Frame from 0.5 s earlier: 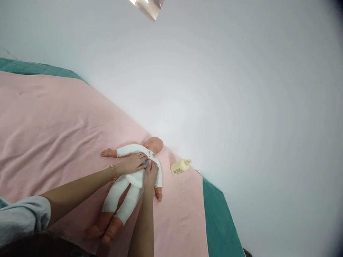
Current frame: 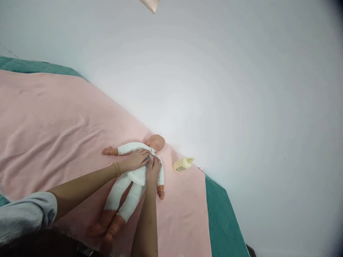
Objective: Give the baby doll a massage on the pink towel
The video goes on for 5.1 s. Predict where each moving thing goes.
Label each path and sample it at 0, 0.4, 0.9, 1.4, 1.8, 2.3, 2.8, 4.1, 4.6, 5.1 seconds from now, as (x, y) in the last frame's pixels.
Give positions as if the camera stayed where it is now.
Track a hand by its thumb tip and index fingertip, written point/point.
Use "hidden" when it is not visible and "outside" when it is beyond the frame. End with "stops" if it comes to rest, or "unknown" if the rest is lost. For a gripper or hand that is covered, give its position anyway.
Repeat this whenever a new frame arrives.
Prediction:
left hand: (149, 160)/(151, 157) (149, 159)/(151, 157) (149, 158)/(152, 155) (149, 159)/(152, 154) (135, 179)/(142, 175) (130, 185)/(138, 180) (131, 183)/(139, 176) (143, 171)/(148, 163) (146, 161)/(150, 158) (148, 158)/(151, 155)
right hand: (149, 158)/(146, 156) (148, 155)/(151, 153) (145, 155)/(149, 154) (153, 155)/(150, 154) (144, 185)/(144, 176) (141, 190)/(139, 182) (141, 183)/(139, 176) unknown

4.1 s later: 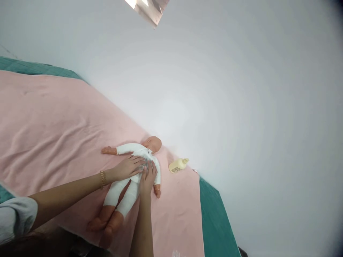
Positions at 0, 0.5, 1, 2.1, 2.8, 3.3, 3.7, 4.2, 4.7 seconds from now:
left hand: (141, 169)/(146, 163) (144, 161)/(148, 158) (146, 158)/(149, 156) (130, 172)/(132, 175) (130, 174)/(134, 174) (132, 172)/(136, 173) (134, 172)/(138, 170) (136, 171)/(140, 167) (146, 158)/(147, 157)

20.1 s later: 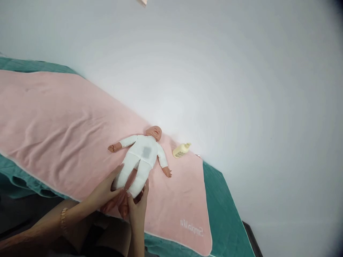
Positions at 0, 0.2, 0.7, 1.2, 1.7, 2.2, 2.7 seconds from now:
right hand: (130, 193)/(146, 178) (135, 189)/(148, 178) (163, 142)/(164, 142) (162, 130)/(160, 131) stops

